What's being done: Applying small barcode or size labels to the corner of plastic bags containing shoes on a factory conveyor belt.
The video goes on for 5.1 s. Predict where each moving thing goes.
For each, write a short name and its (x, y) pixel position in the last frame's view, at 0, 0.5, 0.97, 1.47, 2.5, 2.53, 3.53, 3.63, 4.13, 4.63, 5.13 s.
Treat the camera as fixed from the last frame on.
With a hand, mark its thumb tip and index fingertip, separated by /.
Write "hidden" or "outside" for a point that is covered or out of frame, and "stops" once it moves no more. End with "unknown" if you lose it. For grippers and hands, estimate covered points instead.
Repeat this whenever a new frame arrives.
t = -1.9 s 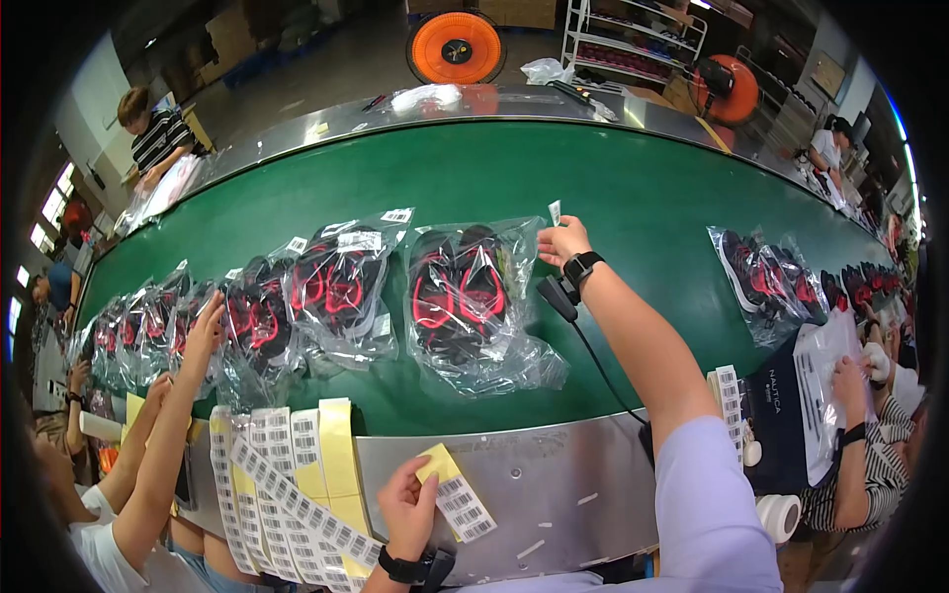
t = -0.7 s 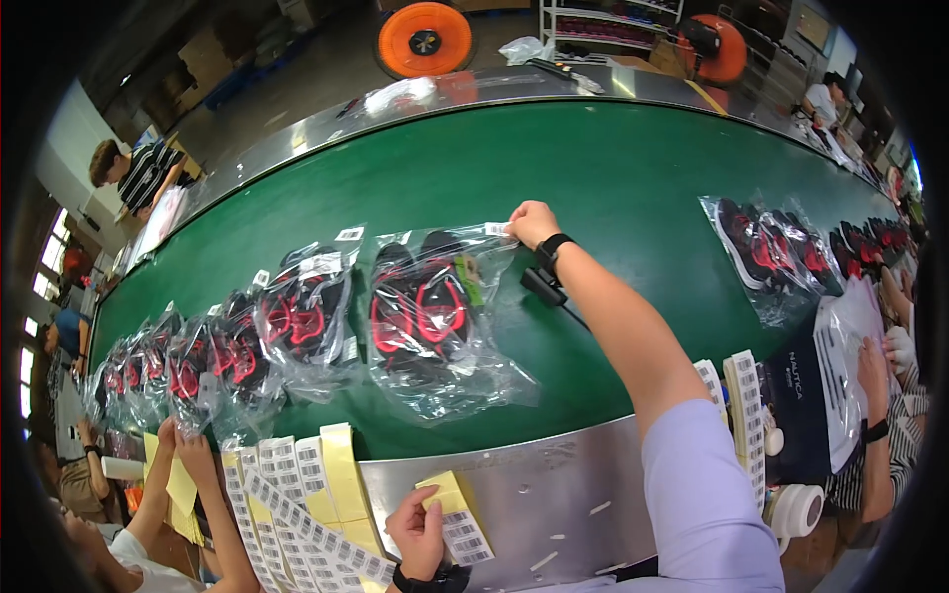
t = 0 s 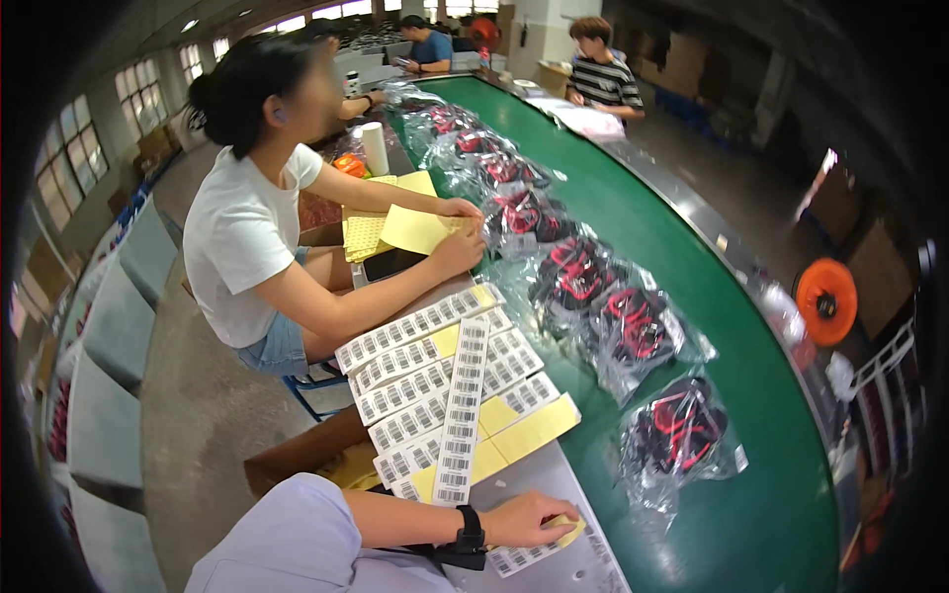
bagged pair of black and red shoes with green tag: outside outside outside outside (664, 467) (663, 466) (667, 439) stops
bagged pair of black and red shoes with white tag: outside outside outside outside outside outside outside outside outside outside (716, 522)
short yellow-backed barcode label strip: (540, 546) (540, 543) (547, 549) (544, 558) (545, 525) (543, 526) (537, 525) (534, 524) (529, 516) (530, 520) (549, 548)
small white barcode label: hidden hidden hidden hidden (763, 450) (764, 450) (733, 466) (727, 466) (717, 441) stops
left hand: (555, 528)/(560, 519) (570, 515)/(579, 512) (539, 552)/(553, 543) (536, 561)/(558, 545) (548, 513)/(563, 497) (547, 515)/(562, 499) (539, 514)/(556, 502) (538, 513)/(555, 502) (538, 495)/(550, 487) (546, 498)/(552, 494) (550, 525)/(561, 519)
right hand: outside (619, 557)/(621, 544) (557, 569)/(559, 568) (561, 576)/(569, 574) (739, 462)/(759, 458) (736, 465)/(758, 459) (744, 467)/(744, 470) (731, 471)/(733, 474) (763, 551)/(762, 551) outside (558, 578)/(567, 572)

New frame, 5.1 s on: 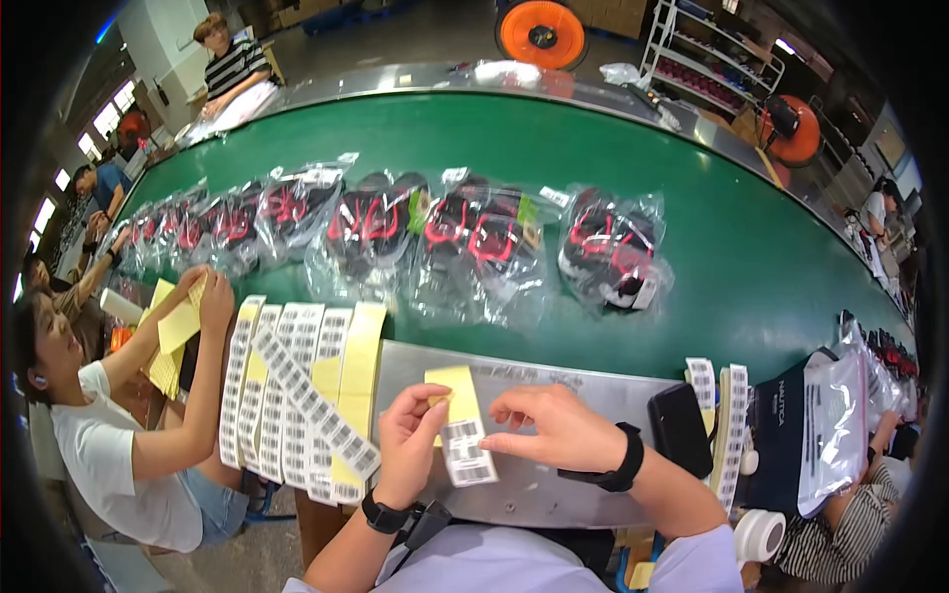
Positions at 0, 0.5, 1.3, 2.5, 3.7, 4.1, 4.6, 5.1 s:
bagged pair of black and red shoes with white tag: (611, 252) (611, 252) (583, 248) (570, 271) (558, 258) stops
bagged pair of black and red shoes: hidden (801, 292) (801, 292) (801, 292) (801, 292) (801, 292) (790, 291) (595, 265)
short yellow-backed barcode label strip: (461, 424) (469, 439) (456, 412) (451, 428) (464, 430) (460, 425) (464, 430) (486, 417)
small white barcode label: hidden hidden hidden (636, 179) (648, 207) (636, 207) stops
left hand: (444, 406)/(448, 392) (473, 460)/(477, 443) (460, 393)/(454, 371) (443, 416)/(439, 391) (450, 415)/(450, 395) (449, 412)/(447, 396) (447, 420)/(443, 404) (462, 403)/(463, 391)
right hand: (489, 441)/(499, 427) (507, 448)/(511, 443) (617, 259)/(608, 204) (622, 215)/(642, 202) (631, 225)/(637, 216) (705, 240)/(705, 235) (779, 305)/(780, 305) (588, 350)/(581, 339)

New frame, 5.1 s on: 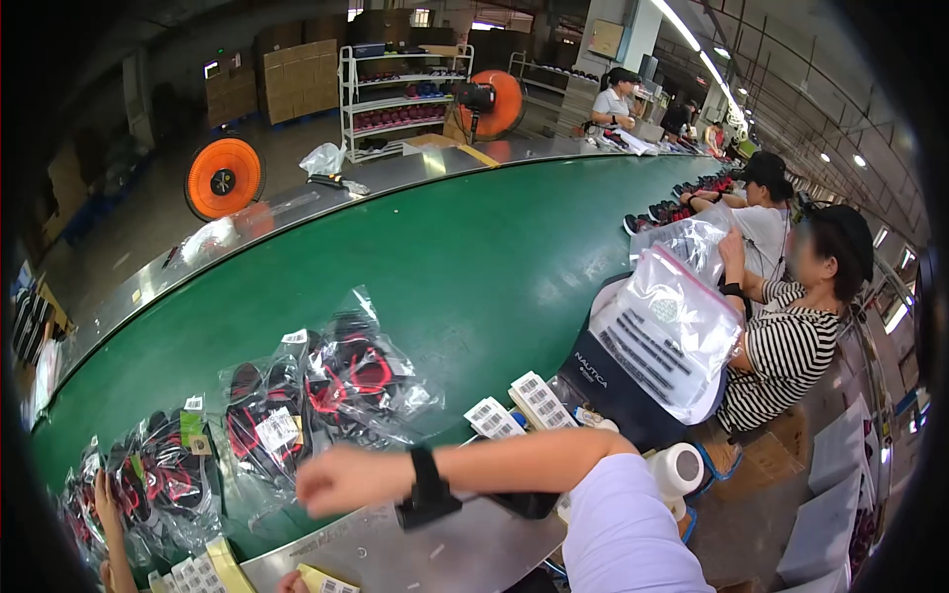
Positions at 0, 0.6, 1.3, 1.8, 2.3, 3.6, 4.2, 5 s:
bagged pair of black and red shoes: (360, 371) (360, 371) (360, 371) (360, 371) (344, 392) (331, 408) (293, 384) (272, 404)
short yellow-backed barcode label strip: (326, 581) (343, 584) outside (345, 578) (359, 585) (372, 579) (367, 565) (363, 557)
small white barcode label: hidden hidden outside (329, 338) (344, 294) (351, 328) (301, 331) (301, 331)
left hand: (297, 584)/(294, 572) outside/(342, 591) outside/(354, 587) (309, 570)/(298, 556) (327, 582)/(318, 567) (338, 581)/(333, 567) (329, 557)/(330, 546) (364, 578)/(358, 565)
right hand: (320, 504)/(314, 495) outside outside (363, 366)/(363, 335) (350, 324)/(358, 294) (365, 325)/(374, 306) (293, 427)/(294, 394) (374, 564)/(378, 564)

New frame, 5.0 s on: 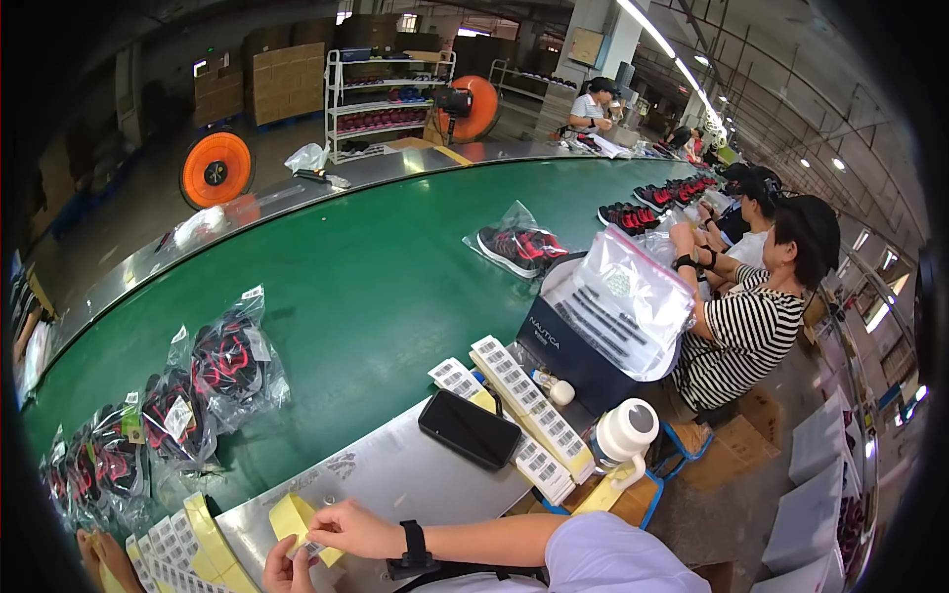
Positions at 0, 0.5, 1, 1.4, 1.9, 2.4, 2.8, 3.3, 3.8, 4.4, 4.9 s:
bagged pair of black and red shoes: (517, 246) (517, 246) (517, 246) (517, 246) (503, 258) (322, 347) (323, 358) (295, 366) stops
short yellow-backed barcode label strip: (301, 526) (289, 534) (290, 521) (308, 528) (302, 516) (325, 527) stops
small white barcode label: (308, 549) (297, 553) (337, 381) (393, 237) (475, 235) (286, 251) (314, 253) (325, 255) (300, 283) (286, 305) (286, 305)
left hand: (301, 548)/(296, 535) (294, 557)/(289, 544) (298, 541)/(283, 518) (290, 515)/(286, 504) (303, 526)/(295, 515) (325, 529)/(310, 513) (329, 526)/(316, 514) (332, 529)/(319, 515) (335, 528)/(322, 516) (325, 510)/(320, 501) (303, 509)/(309, 504)
right hand: (311, 534)/(317, 536) (308, 548)/(312, 543) (304, 519)/(305, 512) (405, 283)/(410, 247) (505, 272)/(491, 245) (333, 289)/(337, 253) (331, 283)/(344, 253) (365, 279)/(367, 258) (328, 273)/(333, 271) (338, 276)/(332, 251) (339, 429)/(321, 434)

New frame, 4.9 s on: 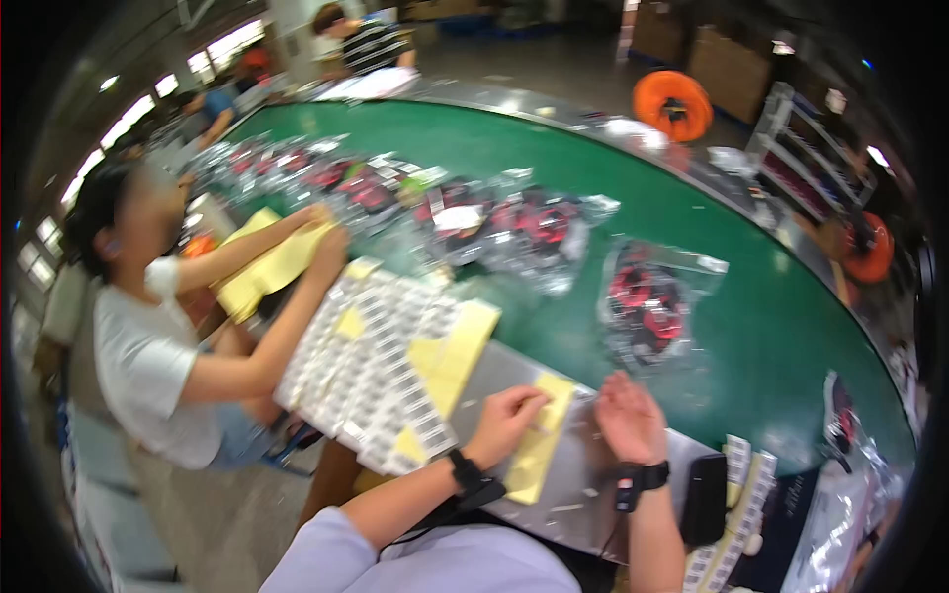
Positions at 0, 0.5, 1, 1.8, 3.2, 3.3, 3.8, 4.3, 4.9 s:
left hand: (540, 402)/(546, 403) (366, 517)/(364, 520) (356, 507)/(352, 502) (503, 491)/(464, 491) (500, 521)/(465, 521) (506, 515)/(468, 515) (520, 493)/(470, 496) (417, 532)/(414, 540) (415, 552)/(425, 556)
right hand: (638, 386)/(622, 374) (627, 394)/(612, 378) (620, 399)/(607, 385) (593, 376)/(585, 370) (582, 401)/(571, 397) (580, 403)/(572, 399) (573, 386)/(567, 385) (574, 385)/(567, 383) (592, 396)/(587, 390)

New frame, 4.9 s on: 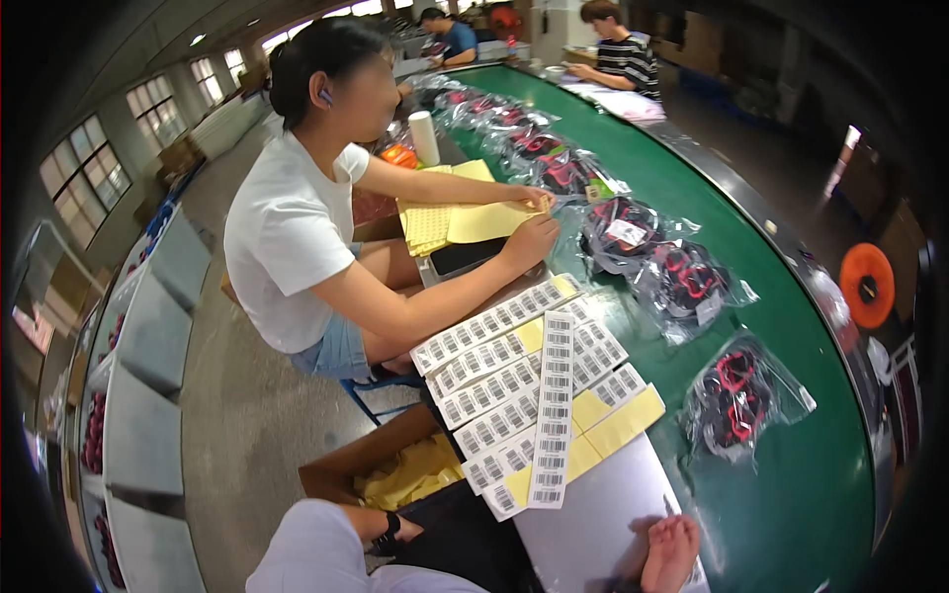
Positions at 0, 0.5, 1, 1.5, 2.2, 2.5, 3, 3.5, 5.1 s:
long barcode label strip: hidden hidden hidden (526, 436) (542, 420) (576, 461) outside outside (564, 577)
left hand: (422, 547)/(427, 555) (435, 571)/(435, 579) (436, 500)/(431, 502) (472, 512)/(476, 502) (522, 450)/(513, 450) (551, 512)/(553, 510) outside (640, 565)/(673, 550) (611, 520)/(626, 505)
right hand: (683, 525)/(682, 517) (654, 525)/(646, 520) (654, 514)/(652, 510) (661, 491)/(655, 487) (656, 496)/(652, 489) (607, 512)/(587, 511) (687, 566)/(682, 560) (617, 574)/(617, 561) outside

